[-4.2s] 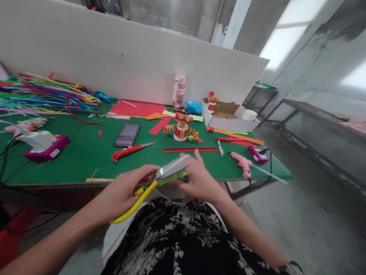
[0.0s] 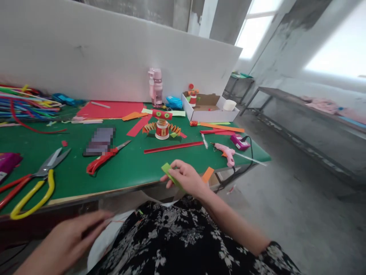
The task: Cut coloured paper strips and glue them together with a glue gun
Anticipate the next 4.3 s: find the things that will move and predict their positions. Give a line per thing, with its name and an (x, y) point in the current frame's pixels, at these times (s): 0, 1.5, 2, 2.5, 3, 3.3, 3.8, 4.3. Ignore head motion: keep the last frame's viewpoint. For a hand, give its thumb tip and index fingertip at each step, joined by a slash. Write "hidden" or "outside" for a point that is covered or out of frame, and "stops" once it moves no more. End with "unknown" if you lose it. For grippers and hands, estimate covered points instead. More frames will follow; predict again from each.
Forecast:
green paper strip with orange back: (177, 183) hidden (117, 176) (126, 180) (129, 180) (129, 179) (129, 178) (129, 175)
red paper strip: (174, 147) (174, 147) (182, 147) (187, 157) (158, 158) (158, 158) (200, 166) (173, 162)
right hand: (163, 170)/(169, 173) (172, 148)/(172, 154) (156, 155)/(156, 150) (157, 156)/(158, 156) (157, 156)/(158, 154) (158, 158)/(159, 155) (158, 156)/(156, 154) (147, 150)/(145, 150)

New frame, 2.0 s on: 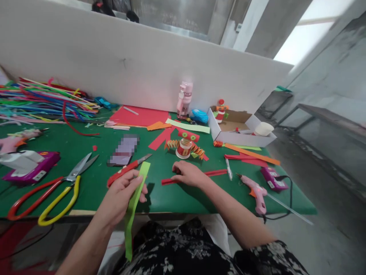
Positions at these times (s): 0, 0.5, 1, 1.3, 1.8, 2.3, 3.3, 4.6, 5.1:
green paper strip with orange back: (132, 210) (139, 212) (142, 212) (143, 212) (143, 211) (144, 207) (143, 211) (144, 212) (143, 206)
red paper strip: (201, 175) (205, 189) (174, 181) (174, 181) (221, 206) (190, 197) (173, 184) (189, 197) (202, 208)
left hand: (147, 175)/(142, 182) (159, 175)/(155, 179) (166, 174)/(160, 179) (167, 175)/(161, 181) (169, 177)/(163, 184) (168, 176)/(165, 183) (171, 179)/(169, 182) (171, 178)/(165, 182) (169, 174)/(163, 175)
right hand: (172, 178)/(174, 173) (174, 181)/(175, 180) (174, 181)/(175, 178) (174, 183)/(176, 179) (174, 182)/(173, 179) (166, 177)/(163, 176) (167, 177)/(166, 183) (168, 181)/(168, 185) (183, 170)/(184, 174)

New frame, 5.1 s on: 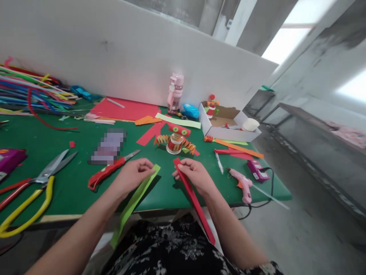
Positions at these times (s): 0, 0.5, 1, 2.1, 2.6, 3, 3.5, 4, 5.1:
green paper strip with orange back: (133, 204) (134, 217) (134, 217) (192, 184) (192, 183) (189, 182) stops
red paper strip: (194, 201) (200, 181) (128, 198) (87, 218) (128, 209) (138, 197) (127, 220) (122, 224) (119, 228)
pink glue gun: (244, 182) (244, 182) (244, 182) (244, 182) (244, 182) (247, 185) (263, 175) (203, 166) (175, 169)
left hand: (160, 169)/(154, 170) (167, 170)/(167, 163) (137, 203)/(141, 174) (118, 172)/(116, 179) (153, 171)/(148, 175) (158, 175)/(151, 179) (160, 175)/(154, 175) (160, 174)/(154, 178) (157, 173)/(155, 179)
right hand: (175, 165)/(176, 169) (219, 151)/(219, 151) (162, 168)/(165, 172) (162, 193)/(165, 171) (165, 196)/(166, 175) (248, 187)/(251, 194) (254, 182)/(254, 184) (206, 169)/(195, 177) (178, 179)/(176, 181)

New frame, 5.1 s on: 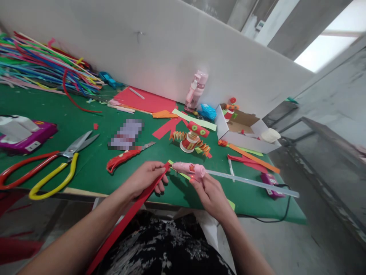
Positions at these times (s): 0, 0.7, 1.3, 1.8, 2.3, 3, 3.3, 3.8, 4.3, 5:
green paper strip with orange back: (198, 183) (198, 183) (198, 183) (198, 183) (198, 183) (198, 183) (209, 191) (183, 169) (203, 221) (205, 229)
red paper strip: (130, 215) (131, 215) (131, 215) (131, 215) (132, 211) (142, 202) (135, 210) (121, 216) (117, 254) (121, 271)
pink glue gun: (192, 169) (191, 169) (192, 169) (193, 169) (219, 176) (255, 190) stops
left hand: (171, 169)/(167, 175) (172, 170)/(168, 175) (172, 170)/(167, 177) (172, 169)/(167, 176) (171, 170)/(165, 173) (171, 171)/(165, 171) (169, 168)/(164, 172) (155, 165)/(151, 167) (168, 188)/(161, 186) (178, 208)/(168, 200)
right hand: (192, 179)/(189, 180) (191, 179)/(186, 176) (192, 179)/(187, 175) (194, 177)/(189, 177) (218, 185)/(216, 189) (247, 183)/(249, 188) (178, 172)/(181, 169) (180, 169)/(180, 168) (190, 179)/(177, 184) (205, 208)/(209, 207)

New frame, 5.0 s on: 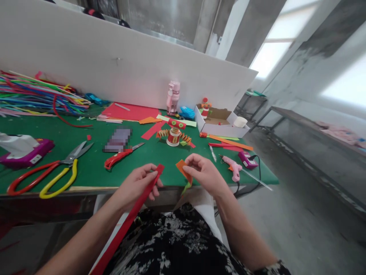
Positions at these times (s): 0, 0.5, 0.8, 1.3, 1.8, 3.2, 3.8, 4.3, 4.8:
green paper strip with orange back: (187, 181) (177, 181) (175, 180) (177, 180) (176, 180) (189, 158) (192, 147) (192, 149) (191, 151)
red paper strip: (129, 218) (130, 219) (132, 220) (136, 220) (139, 219) (170, 188) (164, 184) (155, 190) (150, 191)
left hand: (165, 170)/(160, 173) (167, 177)/(163, 179) (169, 179)/(165, 181) (169, 180)/(166, 182) (170, 181)/(167, 182) (170, 154)/(171, 158) (162, 148)/(165, 147) (164, 148)/(170, 148) (171, 147)/(166, 148)
right hand: (184, 166)/(188, 166) (169, 177)/(173, 179) (167, 177)/(173, 179) (166, 177)/(172, 179) (167, 177)/(168, 179) (172, 153)/(170, 150) (173, 140)/(176, 141) (170, 141)/(174, 141) (169, 145)/(171, 145)

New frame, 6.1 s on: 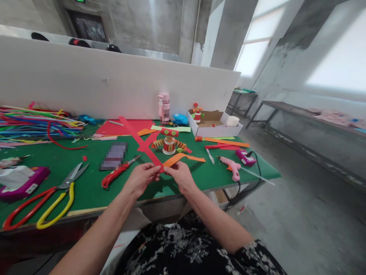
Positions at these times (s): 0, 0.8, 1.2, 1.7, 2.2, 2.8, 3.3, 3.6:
green paper strip with orange back: (182, 156) (177, 158) (176, 161) (170, 184) (173, 201) (119, 190) (119, 191) (118, 199)
red paper strip: (140, 141) (137, 143) (136, 143) (119, 145) (137, 134) (148, 130) (139, 128) (129, 203)
left hand: (159, 163)/(160, 165) (160, 165)/(160, 165) (160, 164)/(161, 165) (159, 163)/(161, 165) (169, 168)/(167, 170) (163, 171)/(161, 169) (163, 172)/(162, 172) (160, 175)/(163, 174)
right hand: (162, 168)/(164, 164) (165, 169)/(166, 169) (168, 174)/(161, 173) (167, 170)/(164, 176) (169, 163)/(169, 165) (163, 172)/(164, 173) (161, 175)/(162, 176) (161, 173)/(163, 177)

